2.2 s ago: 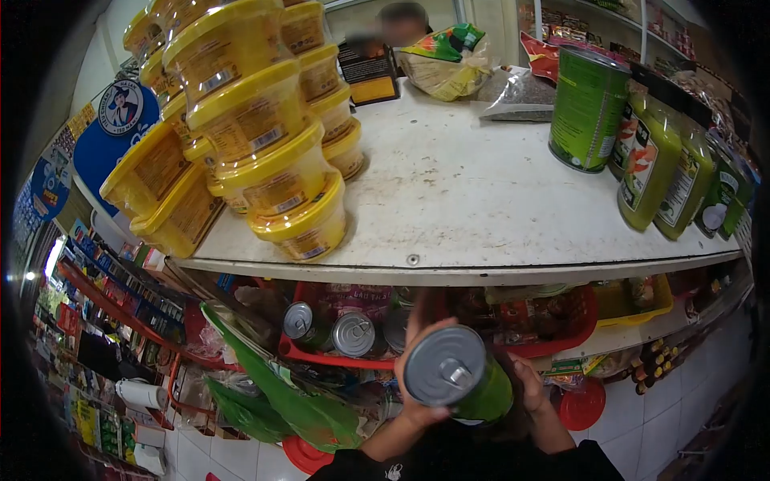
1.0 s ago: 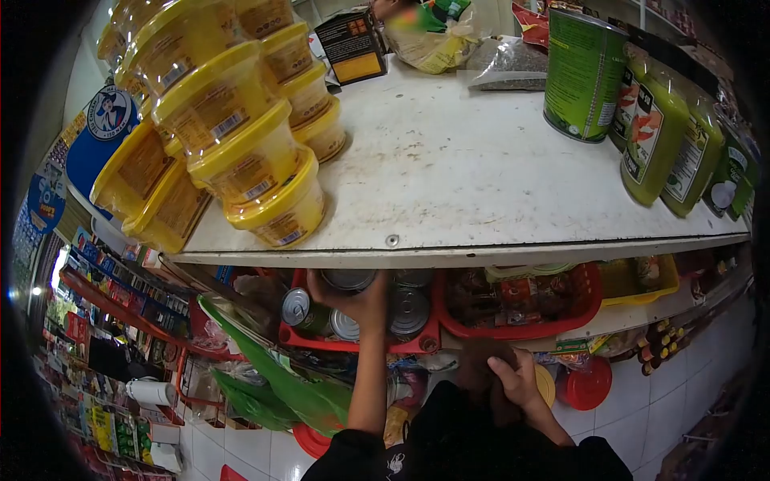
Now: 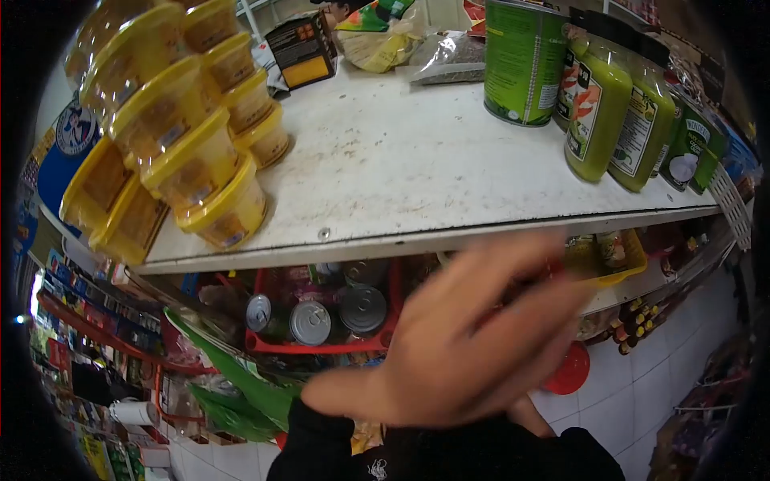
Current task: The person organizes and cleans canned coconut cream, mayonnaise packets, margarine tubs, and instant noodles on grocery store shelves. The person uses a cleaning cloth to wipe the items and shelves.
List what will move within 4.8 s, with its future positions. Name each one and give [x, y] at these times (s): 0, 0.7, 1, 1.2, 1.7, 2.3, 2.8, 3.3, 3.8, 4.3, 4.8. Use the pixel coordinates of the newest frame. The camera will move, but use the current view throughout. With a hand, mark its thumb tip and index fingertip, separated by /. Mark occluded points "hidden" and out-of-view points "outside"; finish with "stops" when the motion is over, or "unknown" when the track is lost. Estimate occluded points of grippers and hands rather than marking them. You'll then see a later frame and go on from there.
green coconut cream can: [523, 63] [498, 57] [548, 43] [573, 68] outside outside outside outside outside outside outside
brown cleaning cloth: hidden [456, 382] [475, 400] [465, 417] hidden hidden hidden outside outside outside outside
left hand: [553, 336]/[566, 286] [553, 64]/[506, 12] [561, 52]/[532, 25] [622, 180]/[558, 135] outside outside unknown
right hand: [465, 350]/[462, 332] [468, 356]/[461, 346] [481, 375]/[474, 370] [485, 393]/[475, 386] unknown

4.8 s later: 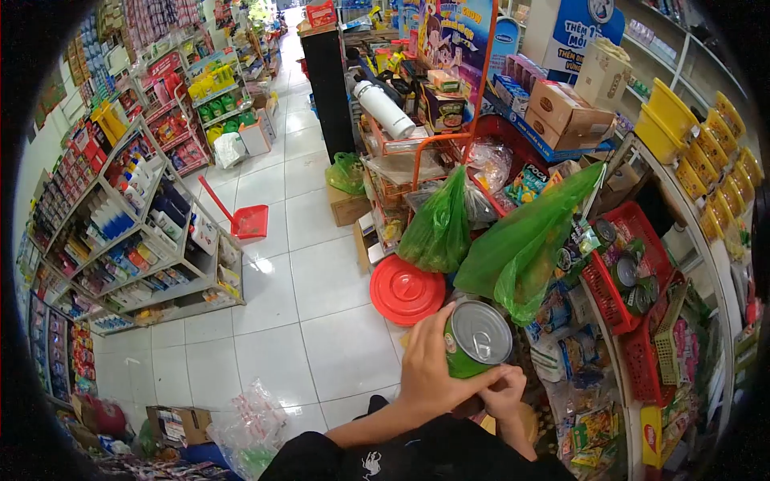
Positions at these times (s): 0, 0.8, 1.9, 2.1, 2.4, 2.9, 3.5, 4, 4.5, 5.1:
green coconut cream can: [476, 340] [476, 371] [464, 446] [461, 457] [449, 457] [494, 427] [538, 398] [600, 346] [621, 236] [619, 242]
brown cleaning cloth: [472, 403] [517, 387] [491, 387] [490, 423] [462, 442] [484, 395] [595, 353] [583, 392] [644, 403] [642, 404]
left hand: [499, 363]/[452, 303] [443, 408]/[456, 312] [434, 454]/[488, 417] [437, 479]/[479, 425] [386, 404]/[423, 352] [429, 357]/[459, 332] [601, 394]/[608, 327] [642, 313]/[647, 308] [660, 257]/[658, 225] [632, 254]/[633, 236]
right hand: [465, 389]/[479, 368] [464, 422]/[492, 355] [532, 423]/[517, 356] [514, 457]/[505, 400] [488, 477]/[447, 428] [515, 434]/[477, 401] [611, 374]/[584, 348] [618, 356]/[601, 347] [659, 409]/[655, 403] [657, 409]/[655, 405]

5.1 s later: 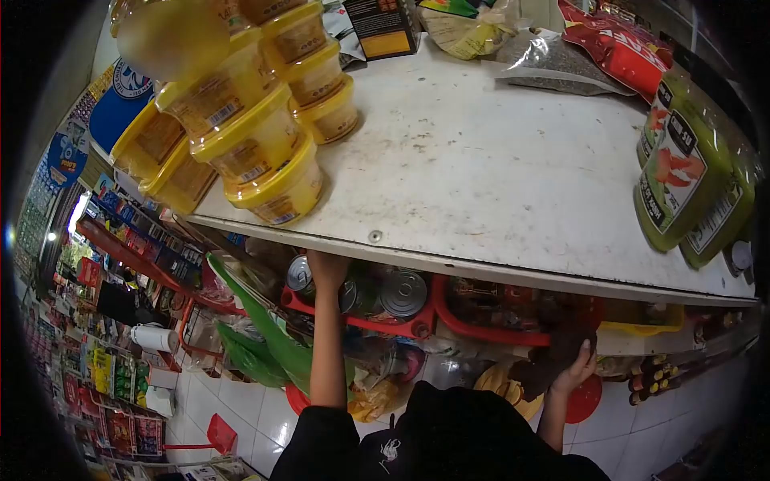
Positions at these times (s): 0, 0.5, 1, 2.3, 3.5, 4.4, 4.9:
green coconut cream can: hidden hidden hidden hidden [382, 223] [382, 244] [177, 376]
green coconut cream can: [308, 289] [280, 347] [547, 144] [579, 77] [586, 93] stops
left hand: [352, 247]/[335, 230] [332, 321]/[299, 298] [747, 191]/[638, 95] [551, 173]/[587, 113] [398, 228]/[383, 206] [377, 249]/[383, 226] [310, 404]/[121, 390]
right hand: [586, 343]/[582, 332] [578, 339]/[577, 329] [577, 338]/[579, 327] [574, 340]/[576, 334] stops

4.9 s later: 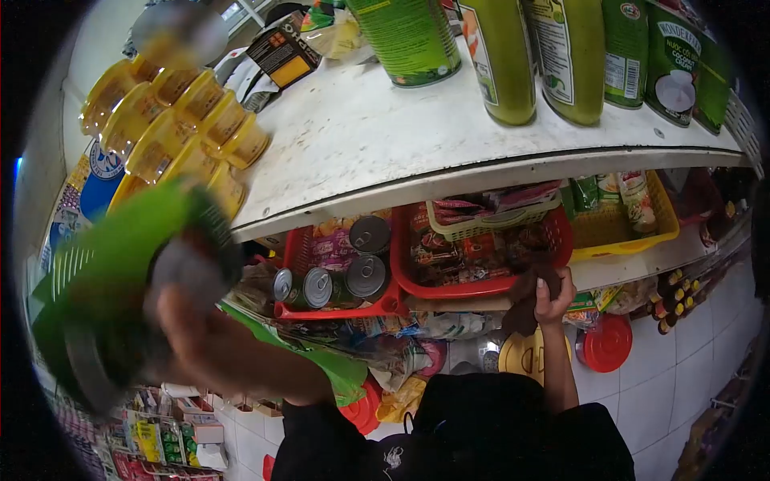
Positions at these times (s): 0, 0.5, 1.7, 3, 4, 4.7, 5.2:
green coconut cream can: [135, 289] [300, 89] [326, 60] stops
green coconut cream can: [369, 234] [369, 234] [369, 234] [193, 320] [231, 118] [234, 96] [246, 98]
left hand: [174, 275]/[105, 279] [335, 93]/[231, 52] [320, 132]/[255, 90] [200, 349]/[152, 359] [252, 143]/[222, 92] [281, 106]/[275, 89] [318, 116]/[314, 91]
right hand: [541, 278]/[547, 269] [542, 277]/[548, 271] [545, 280]/[549, 271] [548, 271]/[552, 265] [553, 272]/[558, 258] [551, 273]/[551, 267] [550, 275]/[549, 269]

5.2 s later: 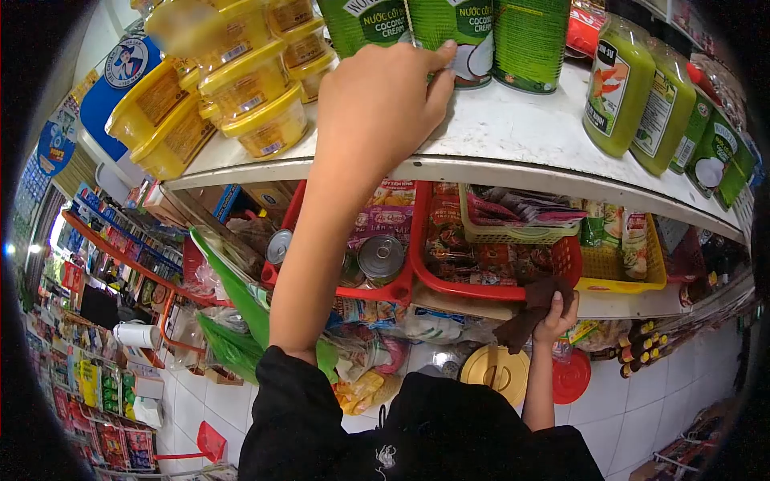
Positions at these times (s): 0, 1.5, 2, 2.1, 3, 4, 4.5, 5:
green coconut cream can: [381, 260] [523, 53] [544, 57] [546, 47] [551, 62] stops
green coconut cream can: [349, 269] [349, 269] [349, 269] [349, 269] [321, 274] [443, 41] [444, 48] [444, 48]
green coconut cream can: [280, 250] [280, 250] [280, 250] [280, 250] [280, 250] [280, 250] [286, 249] [248, 301]
left hand: [449, 75]/[446, 52] [576, 9]/outside [561, 123]/[470, 41] [571, 123]/[490, 49] [355, 298]/[306, 273] [448, 89]/[420, 39] [304, 260]/[277, 242] [295, 301]/[187, 346]

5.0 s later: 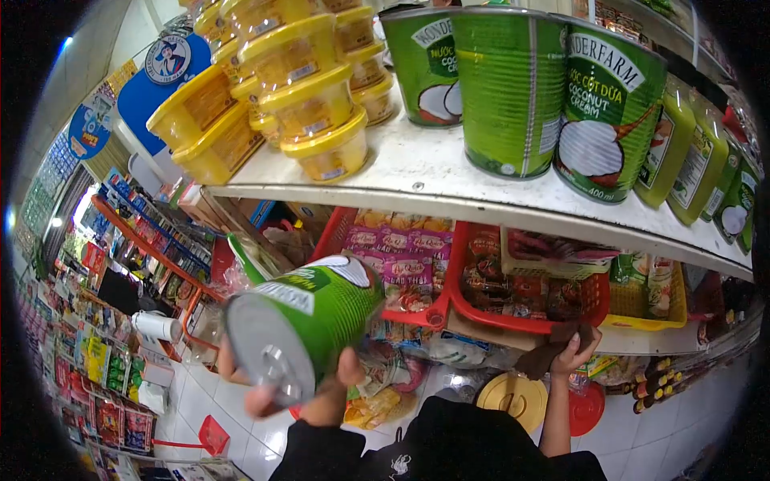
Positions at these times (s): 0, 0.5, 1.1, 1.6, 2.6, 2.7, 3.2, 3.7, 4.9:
green coconut cream can: [303, 325] [404, 112] [404, 106] stops
brown cleaning cloth: [549, 350] [552, 348] [553, 350] [554, 352] [511, 357] [546, 359] [485, 325] [543, 361] [543, 350]
left hand: [350, 328]/[241, 367] [469, 50]/outside [355, 108]/[266, 78] [306, 124]/[248, 103] [380, 299]/[376, 309] stops
right hand: [579, 335]/[584, 325] [577, 332]/[584, 325] [577, 334]/[584, 326] [575, 334]/[584, 325] [524, 318]/[531, 324] [569, 317]/[574, 324] [468, 301]/[476, 314] [555, 313]/[558, 325] [541, 361]/[551, 345]

